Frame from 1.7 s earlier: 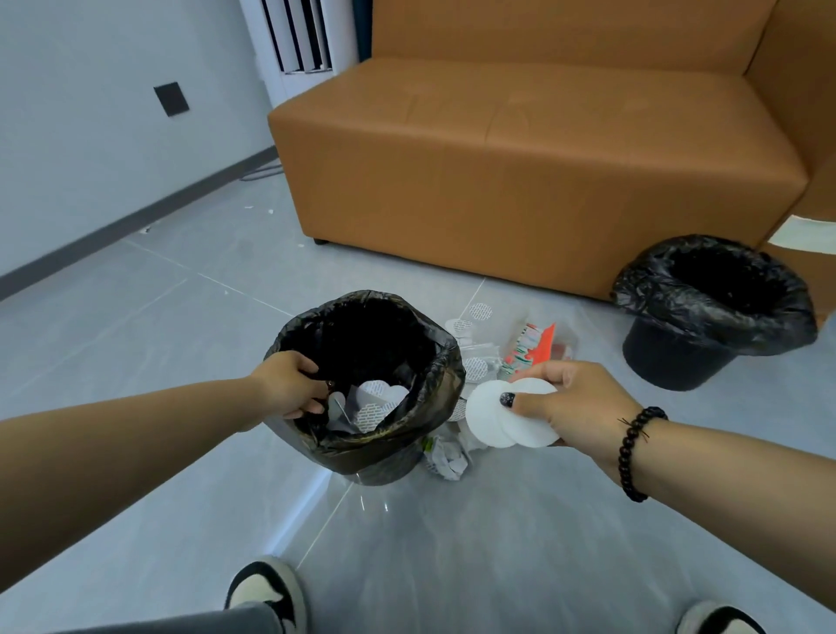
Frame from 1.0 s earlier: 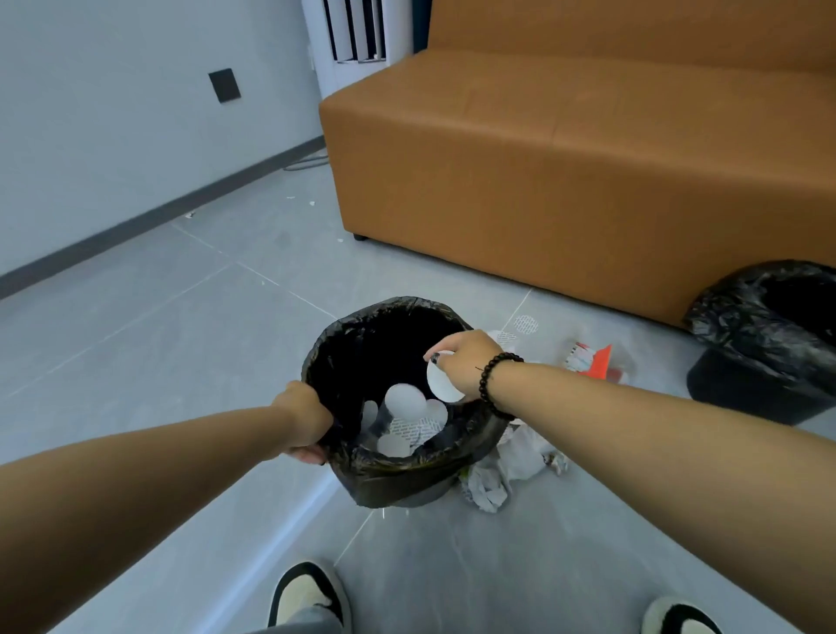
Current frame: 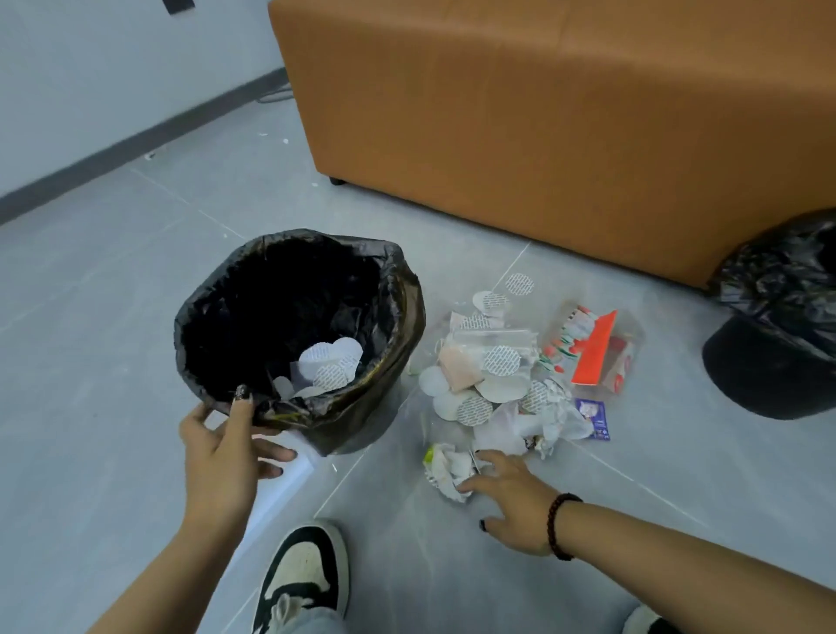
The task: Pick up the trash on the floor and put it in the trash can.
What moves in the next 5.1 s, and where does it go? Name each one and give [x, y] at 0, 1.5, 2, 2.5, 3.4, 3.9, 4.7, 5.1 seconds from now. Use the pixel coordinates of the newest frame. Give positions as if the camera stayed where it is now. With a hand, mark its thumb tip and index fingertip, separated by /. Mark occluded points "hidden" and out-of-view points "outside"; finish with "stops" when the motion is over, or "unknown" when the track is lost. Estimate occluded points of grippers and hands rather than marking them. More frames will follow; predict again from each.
white plastic bag with red print: [529, 421] [517, 426] [521, 437] [516, 471] [466, 491] [469, 484] [455, 487] [478, 511]
left hand: [241, 392]/[222, 388] [320, 346]/[289, 311] [456, 442]/[462, 393] [472, 485]/[469, 438] [457, 463]/[453, 429] [480, 487]/[474, 442] [434, 466]/[456, 453] [469, 478]/[479, 448]
right hand: [478, 517]/[456, 477] [532, 473]/[525, 423] [540, 423]/[550, 404] [566, 375]/[580, 366] [483, 488]/[457, 441] [510, 444]/[496, 434] [480, 475]/[476, 421] [508, 456]/[497, 445]

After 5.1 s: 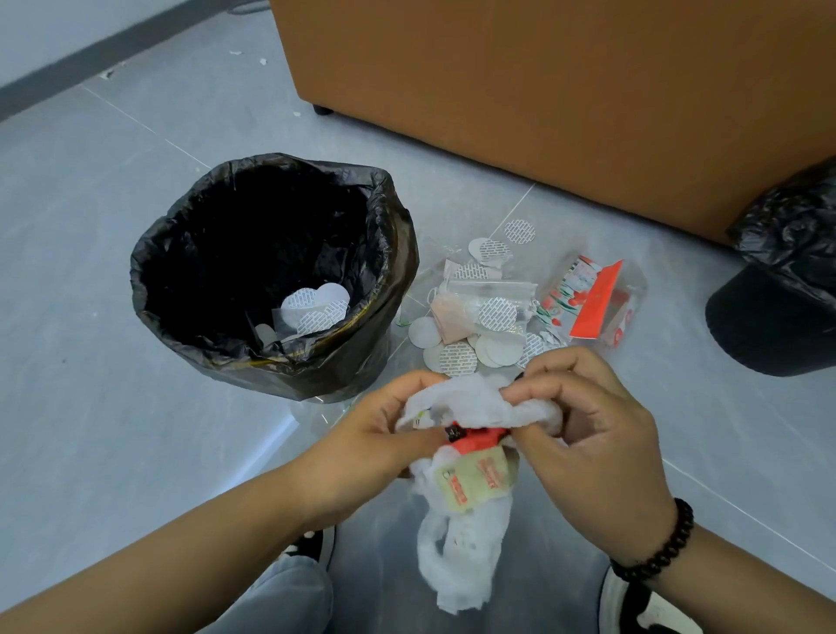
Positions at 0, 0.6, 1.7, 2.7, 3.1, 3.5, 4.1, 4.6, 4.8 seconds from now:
white plastic bag with red print: [470, 471] [458, 464] [463, 446] [437, 409] [267, 224] [323, 320] stops
crumpled white and green paper: [440, 431] [440, 431] [440, 431] [440, 431] [440, 431] [440, 431] [480, 417] [445, 442] [457, 444]
left hand: [461, 435]/[473, 404] [447, 431]/[451, 421] [449, 436]/[467, 414] [451, 417]/[426, 397] [264, 240]/[247, 239] [326, 322]/[315, 275] [378, 423]/[410, 405] [418, 438]/[428, 375] [404, 429]/[422, 405]
right hand: [505, 413]/[495, 402] [467, 434]/[482, 360] [488, 433]/[473, 413] [476, 425]/[481, 392] [492, 425]/[474, 402] [466, 443]/[451, 418] [481, 493]/[454, 447] [461, 452]/[445, 416] [476, 440]/[456, 410]

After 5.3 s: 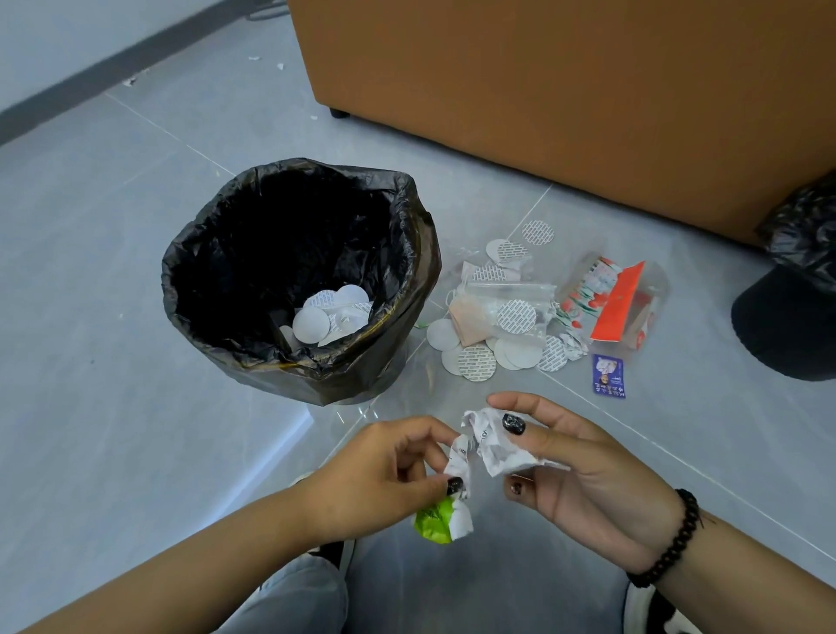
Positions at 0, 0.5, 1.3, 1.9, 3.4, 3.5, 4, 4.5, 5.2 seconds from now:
trash can with black liner: [303, 281] [303, 281] [303, 281] [303, 281] [303, 281] [303, 281] [340, 305] [367, 313] [364, 318]
crumpled white and green paper: [477, 464] [497, 506] [463, 490] [474, 467] [334, 296] [326, 315] [338, 340] [349, 363] [349, 363]
round seal with printed text: [503, 430] [503, 430] [503, 430] [503, 430] [503, 430] [503, 430] [503, 430] [490, 465] [526, 381]
left hand: [456, 481]/[469, 451] [486, 515]/[504, 462] [475, 466]/[465, 442] [474, 464]/[468, 435] [332, 299]/[315, 267] [327, 321]/[324, 302] [372, 400]/[383, 382] [376, 431]/[388, 421] [377, 430]/[387, 422]
right hand: [518, 451]/[479, 413] [504, 454]/[516, 440] [499, 467]/[491, 445] [503, 477]/[493, 437] [515, 492]/[493, 492] [514, 502]/[492, 505] [508, 458]/[506, 421] [508, 469]/[504, 446] [524, 384]/[539, 377]

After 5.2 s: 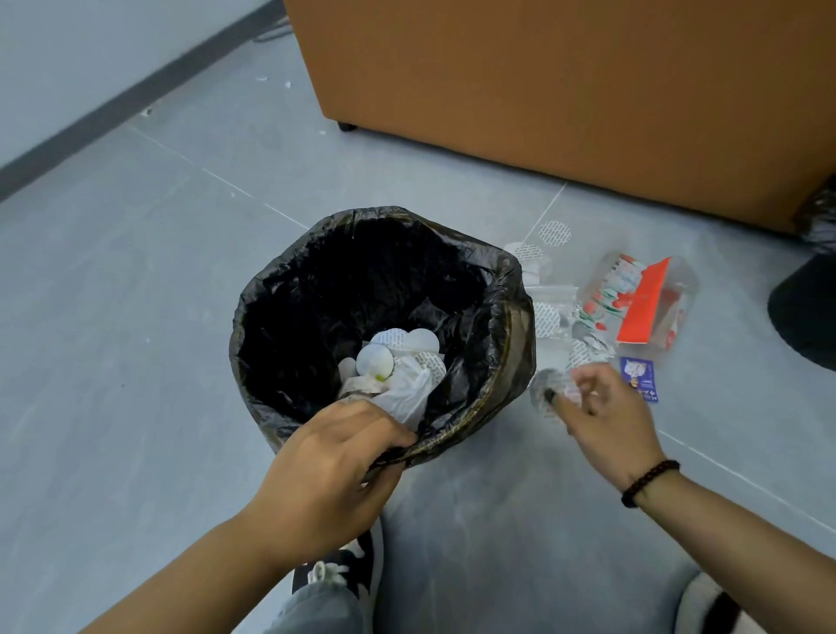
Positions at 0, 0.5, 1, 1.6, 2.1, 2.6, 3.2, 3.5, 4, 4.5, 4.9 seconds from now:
trash can with black liner: [383, 337] [378, 332] [360, 322] [317, 320] [276, 429] stops
round seal with printed text: [553, 392] [352, 380] [352, 380] hidden hidden hidden hidden hidden hidden hidden hidden
tulip-print clear bag with red header: [637, 301] [637, 301] [636, 299] [685, 275] outside hidden hidden hidden hidden hidden hidden
left hand: [402, 452]/[411, 443] [403, 445]/[410, 438] [402, 423]/[413, 413] [377, 399]/[382, 398] [420, 389]/[436, 297] unknown
right hand: [550, 394]/[566, 387] [549, 290]/[546, 271] [610, 364]/[626, 326] [660, 308]/[661, 285] [833, 265]/[807, 244] unknown

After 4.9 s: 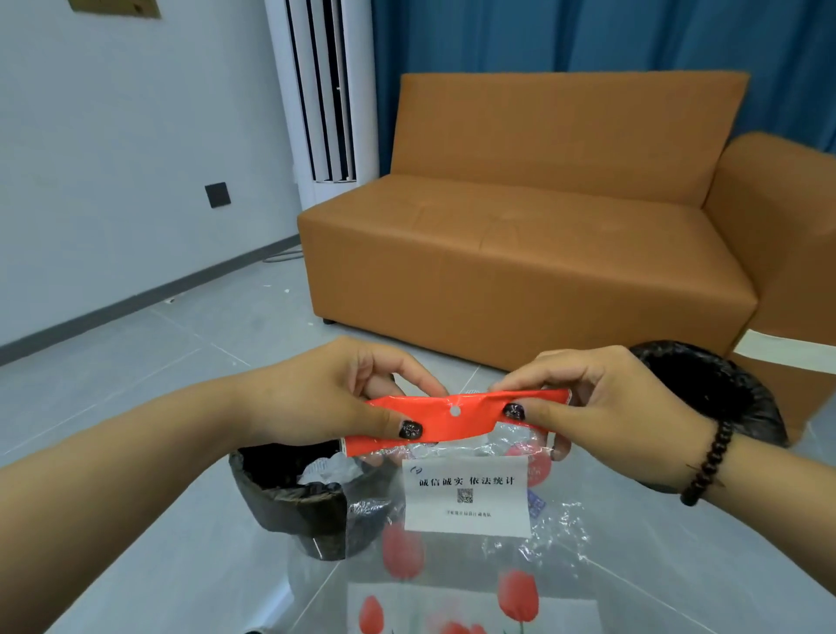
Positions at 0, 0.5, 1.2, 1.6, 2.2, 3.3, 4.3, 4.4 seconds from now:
tulip-print clear bag with red header: [464, 516] [474, 507] [462, 505] [473, 513] [474, 510] [510, 510] [509, 497] [503, 489]
left hand: [413, 429]/[440, 404] [401, 407]/[426, 387] [440, 417]/[451, 394] [444, 433]/[449, 419] [439, 416]/[448, 403] [458, 442]/[455, 428] [465, 446]/[466, 437] [472, 452]/[465, 448]
right hand: [511, 408]/[491, 396] [544, 397]/[513, 396] [518, 408]/[502, 390] [513, 424]/[503, 407] [517, 419]/[500, 394] [529, 415]/[511, 388] [516, 411]/[507, 403] [517, 424]/[511, 412]

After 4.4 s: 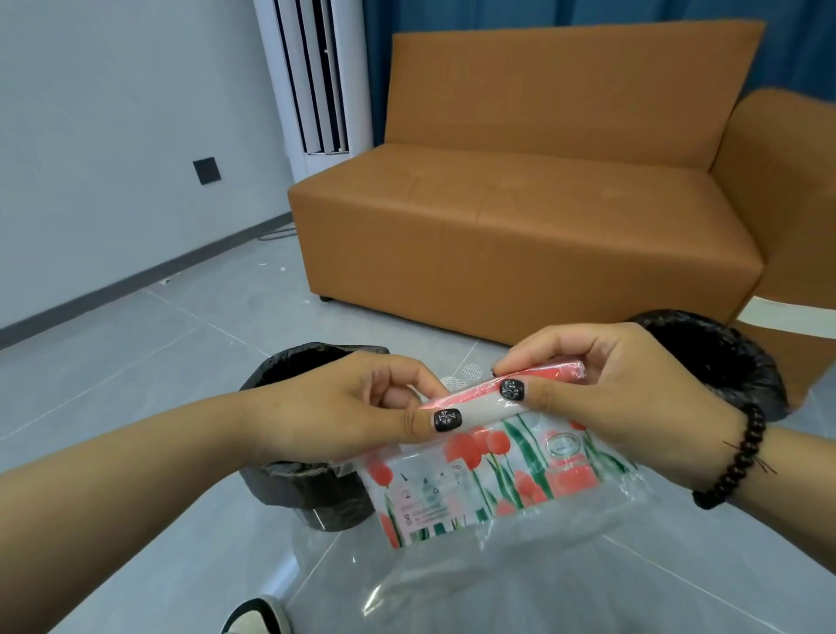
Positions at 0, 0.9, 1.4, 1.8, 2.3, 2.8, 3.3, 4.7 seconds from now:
tulip-print clear bag with red header: [490, 460] [471, 423] [471, 394] [468, 387] [438, 377] [306, 399] [336, 405] [349, 403]
small clear zip bag: hidden hidden hidden [449, 422] [449, 422] [449, 422] [449, 422] [466, 395]
left hand: [458, 424]/[452, 420] [446, 436]/[446, 434] [442, 431]/[437, 422] [436, 429]/[434, 425] [375, 377]/[383, 365] [296, 383]/[298, 368] [325, 380]/[333, 378] [456, 396]/[449, 398]
right hand: [505, 393]/[499, 381] [505, 393]/[491, 372] [511, 378]/[493, 355] [516, 380]/[498, 373] [508, 401]/[496, 391] [468, 453]/[456, 451] [460, 429]/[451, 432] [470, 400]/[457, 378]

